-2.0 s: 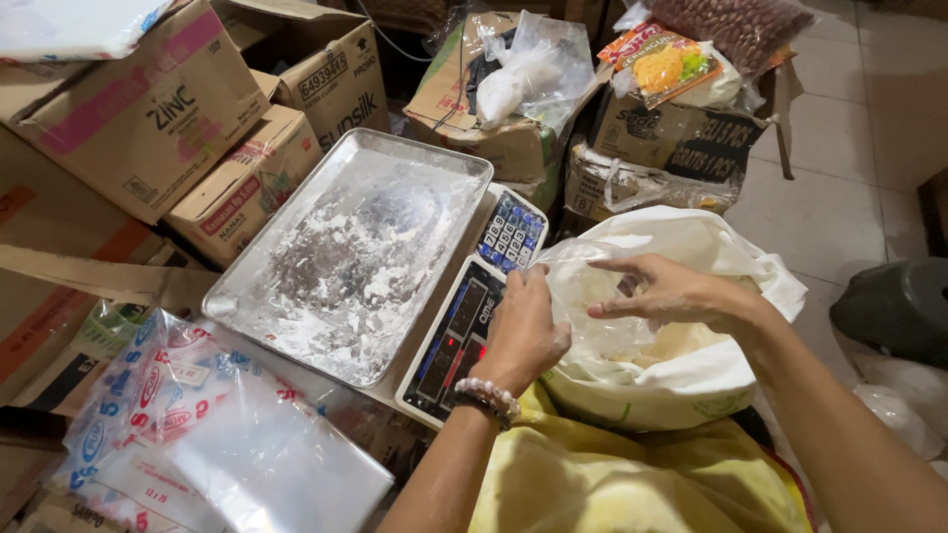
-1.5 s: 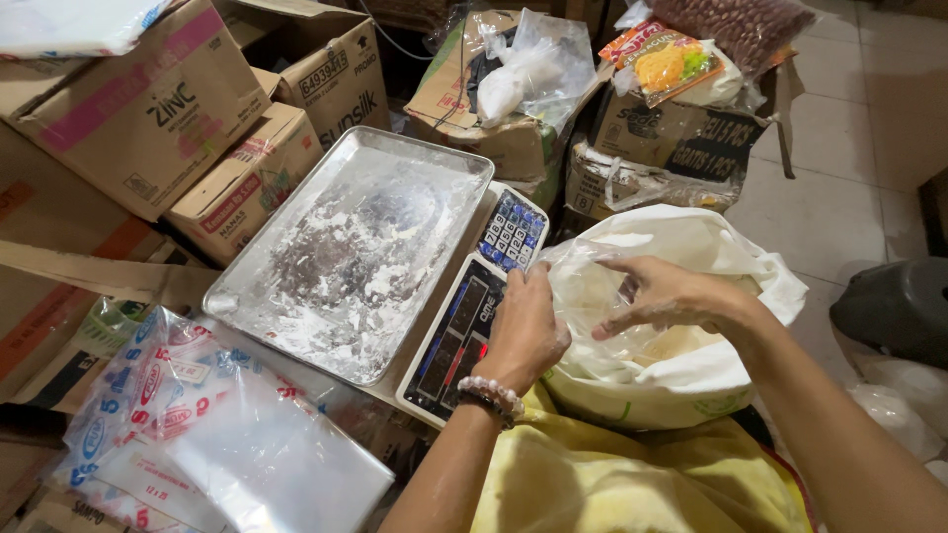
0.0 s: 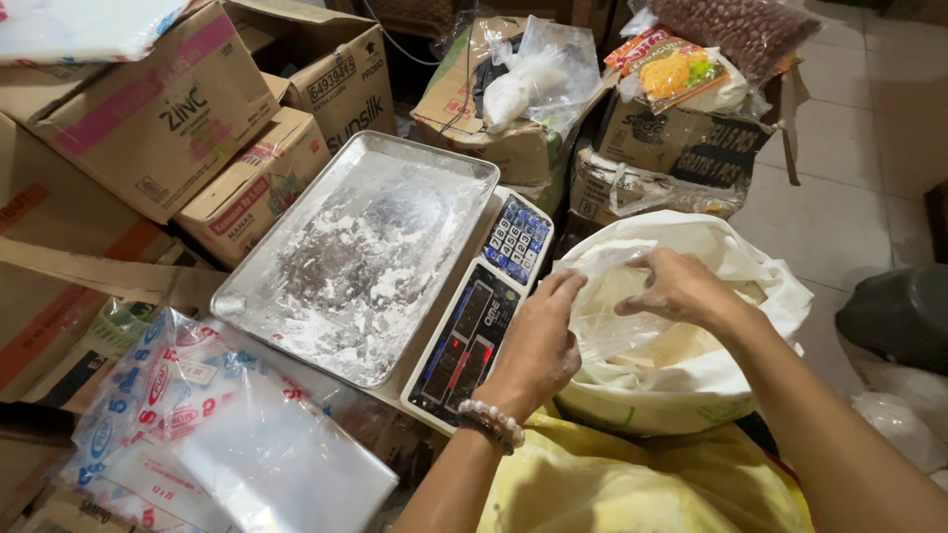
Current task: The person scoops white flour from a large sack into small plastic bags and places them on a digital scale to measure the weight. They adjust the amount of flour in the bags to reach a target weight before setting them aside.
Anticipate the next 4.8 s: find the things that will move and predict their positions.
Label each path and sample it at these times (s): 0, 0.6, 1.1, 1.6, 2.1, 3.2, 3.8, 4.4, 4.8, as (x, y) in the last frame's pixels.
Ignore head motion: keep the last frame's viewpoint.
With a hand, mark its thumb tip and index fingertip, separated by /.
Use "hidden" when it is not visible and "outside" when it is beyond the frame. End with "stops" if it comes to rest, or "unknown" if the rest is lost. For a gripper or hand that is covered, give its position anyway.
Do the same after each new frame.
small clear plastic bag: (615, 308) (603, 303) (603, 300) (587, 278) (557, 249) (578, 262) (598, 268) (607, 277) (605, 280)
clear plastic scoop cup: hidden hidden hidden hidden hidden hidden (675, 246) (677, 281) (685, 303)
left hand: (560, 338)/(581, 277) (545, 320)/(544, 262) (559, 327)/(563, 264) (533, 298)/(526, 242) (501, 266)/(491, 216) (513, 284)/(512, 242) (539, 279)/(540, 238) (548, 288)/(549, 242) (547, 292)/(548, 246)
right hand: (617, 315)/(631, 265) (614, 332)/(602, 254) (617, 335)/(610, 254) (659, 234)/(651, 245) (636, 340)/(649, 310) (595, 333)/(589, 326) (675, 282)/(646, 267) (715, 304)/(673, 269) (684, 334)/(699, 299)

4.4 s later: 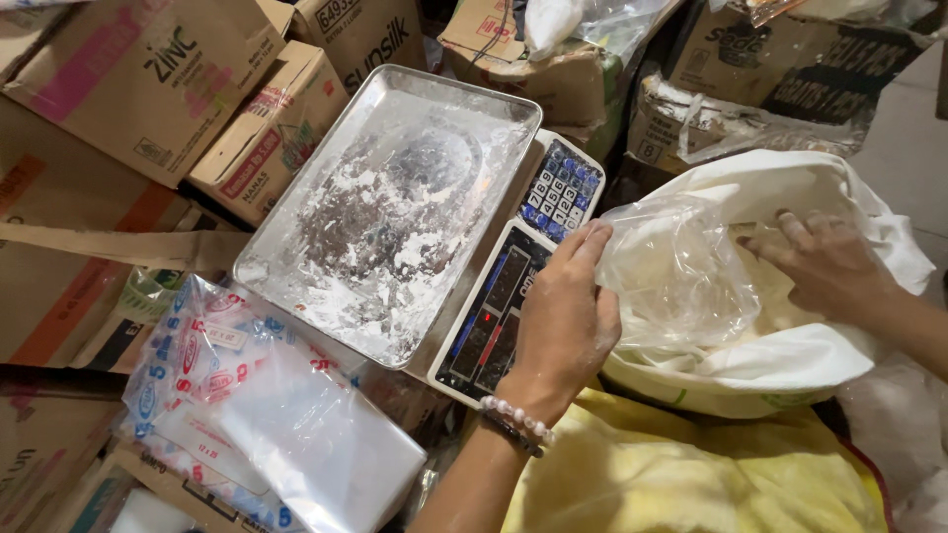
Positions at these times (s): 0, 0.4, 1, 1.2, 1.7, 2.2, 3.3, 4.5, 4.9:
small clear plastic bag: (678, 278) (675, 280) (681, 289) (684, 287) (684, 276) (686, 274) (698, 278) (697, 297) (691, 303)
clear plastic scoop cup: (758, 252) (764, 276) (744, 284) (737, 287) (721, 294) (752, 280) (807, 197) (732, 216) (732, 202)
left hand: (599, 288)/(604, 227) (597, 291)/(602, 231) (603, 293)/(610, 235) (603, 295)/(611, 236) (612, 285)/(617, 226) (605, 276)/(613, 216) (658, 247)/(652, 208) (697, 288)/(694, 223) (690, 275)/(681, 213)
right hand: (807, 284)/(756, 238) (759, 313)/(783, 271) (705, 322)/(714, 289) (721, 287)/(710, 283) (714, 275)/(708, 274) (775, 252)/(765, 261) (904, 155)/(888, 132) (709, 261)/(719, 169) (726, 243)/(735, 145)

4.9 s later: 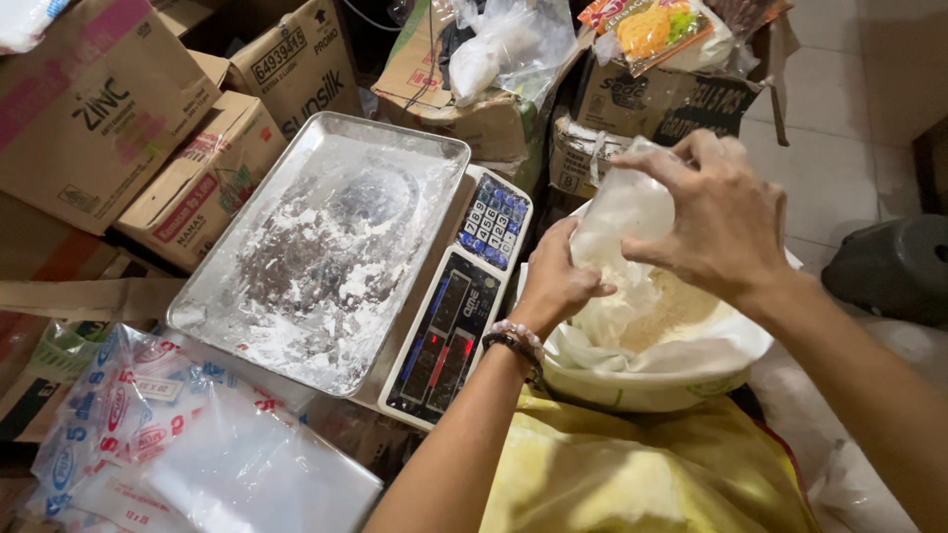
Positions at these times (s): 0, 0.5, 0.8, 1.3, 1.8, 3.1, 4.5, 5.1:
small clear plastic bag: (610, 303) (610, 287) (610, 287) (602, 275) stops
clear plastic scoop cup: (625, 212) (741, 175) (701, 244) (666, 264) (657, 284) stops
left hand: (606, 279)/(593, 228) (582, 281)/(569, 227) (586, 281)/(567, 224) (576, 293)/(564, 234) (583, 288)/(569, 227) (576, 289)/(566, 234) stops
right hand: (626, 246)/(621, 166) (723, 218)/(778, 133) (682, 284)/(720, 223) (663, 272)/(653, 234) (631, 297)/(628, 276) (625, 322)/(620, 269) (627, 324)/(625, 268) (615, 320)/(614, 273)

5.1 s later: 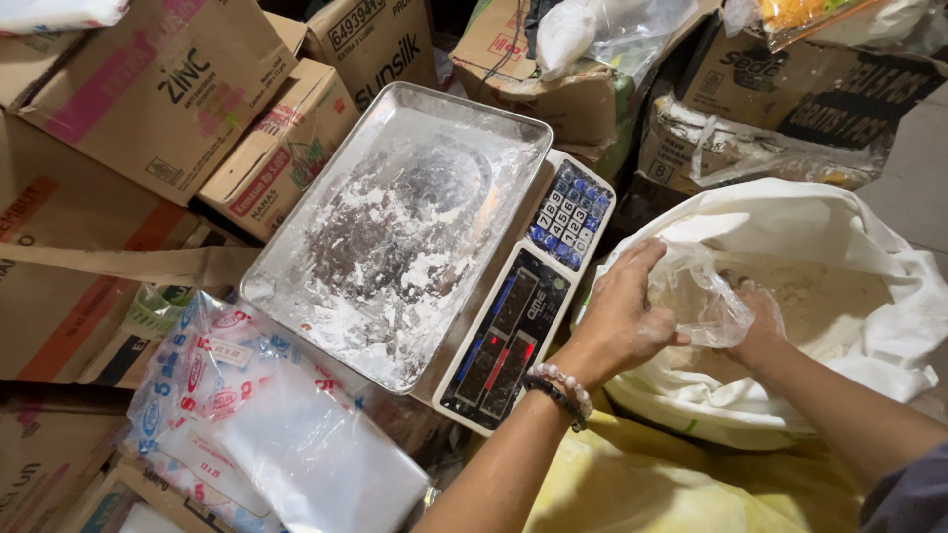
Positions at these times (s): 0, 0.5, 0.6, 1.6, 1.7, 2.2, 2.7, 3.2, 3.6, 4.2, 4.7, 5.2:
small clear plastic bag: (696, 299) (696, 299) (695, 299) (696, 298) (697, 298) (687, 299) (694, 304) (697, 302) (692, 325) (685, 360) (690, 337) (693, 321)
clear plastic scoop cup: (758, 308) (759, 308) (758, 307) (728, 316) (730, 316) (740, 313) (782, 282) (825, 236) (750, 257) (713, 266) (761, 258) (811, 284)
left hand: (668, 315)/(661, 245) (664, 318)/(658, 251) (664, 317)/(658, 247) (665, 318)/(655, 245) (668, 317)/(657, 244) (659, 315)/(657, 241) (662, 312)/(655, 242) (678, 307)/(670, 231) (682, 315)/(689, 244) (673, 317)/(690, 257) (672, 319)/(672, 246) (668, 319)/(678, 248)
right hand: (697, 334)/(703, 280) (709, 341)/(711, 289) (706, 338)/(713, 310) (716, 350)/(757, 320) (722, 346)/(741, 330) (767, 294)/(777, 313) (839, 264)/(838, 271) (935, 199)/(907, 225) (762, 247)/(782, 178) (696, 325)/(708, 213) (780, 287)/(843, 187) (788, 308)/(852, 252)

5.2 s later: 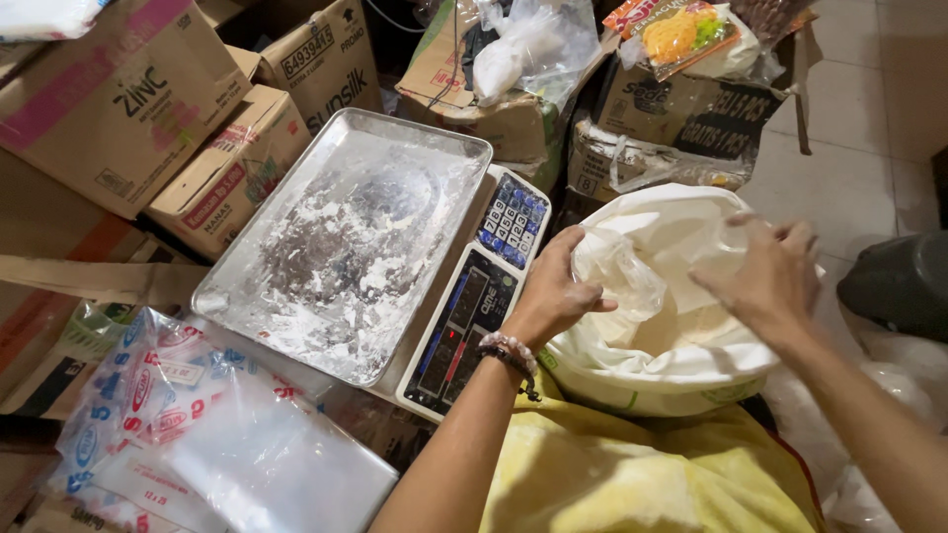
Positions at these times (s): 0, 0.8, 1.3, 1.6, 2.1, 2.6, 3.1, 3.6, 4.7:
small clear plastic bag: (619, 289) (621, 291) (648, 278) (649, 282) (663, 274) (673, 273) (677, 265) (697, 244) (558, 115)
clear plastic scoop cup: (708, 259) hidden hidden hidden hidden hidden hidden hidden (648, 325)
left hand: (599, 289)/(602, 231) (600, 286)/(601, 229) (626, 256)/(623, 194) (625, 253)/(632, 192) (644, 236)/(642, 171) (652, 232)/(647, 161) (662, 209)/(655, 147) (689, 165)/(705, 107) outside
right hand: (694, 280)/(733, 231) (626, 282)/(636, 287) (700, 224)/(697, 231) (711, 223)/(707, 232) (745, 204)/(733, 215) (755, 198)/(746, 209) (771, 184)/(760, 195) (809, 140)/(797, 150) outside

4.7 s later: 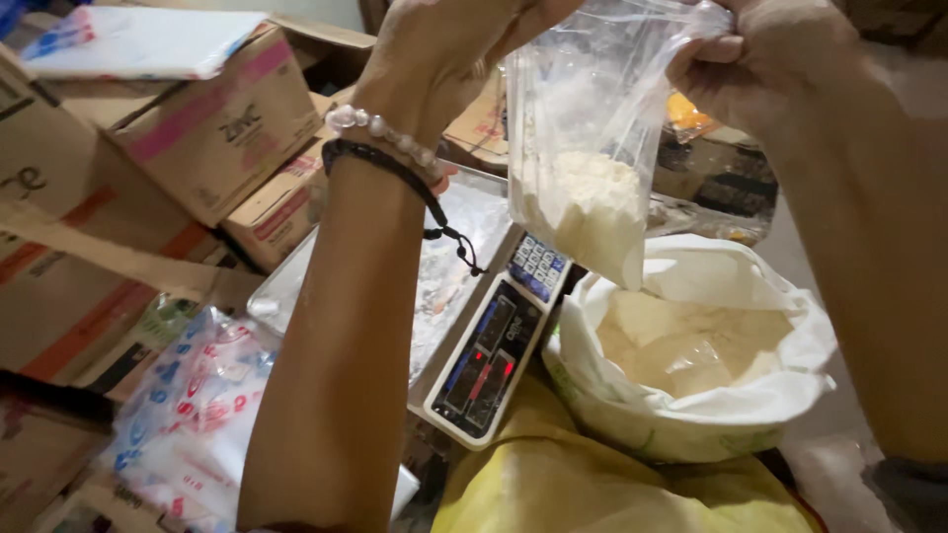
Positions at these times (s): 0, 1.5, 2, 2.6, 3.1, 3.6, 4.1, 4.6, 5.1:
small clear plastic bag: (585, 155) (342, 190) (332, 192) (341, 205) (339, 204) (359, 224) (375, 225) (366, 221) (373, 228)
left hand: outside/(536, 10) (244, 101)/(238, 67) (240, 138)/(217, 81) (238, 147)/(239, 126) (245, 128)/(244, 94) (265, 172)/(279, 195) (291, 193)/(286, 180) (325, 188)/(290, 194) (293, 224)/(341, 193)
right hand: outside (354, 49)/(368, 68) (342, 60)/(352, 82) (354, 85)/(351, 101) (377, 80)/(378, 94) (391, 132)/(387, 129) (355, 116)/(372, 121) (378, 195)/(365, 143) (402, 188)/(364, 147)

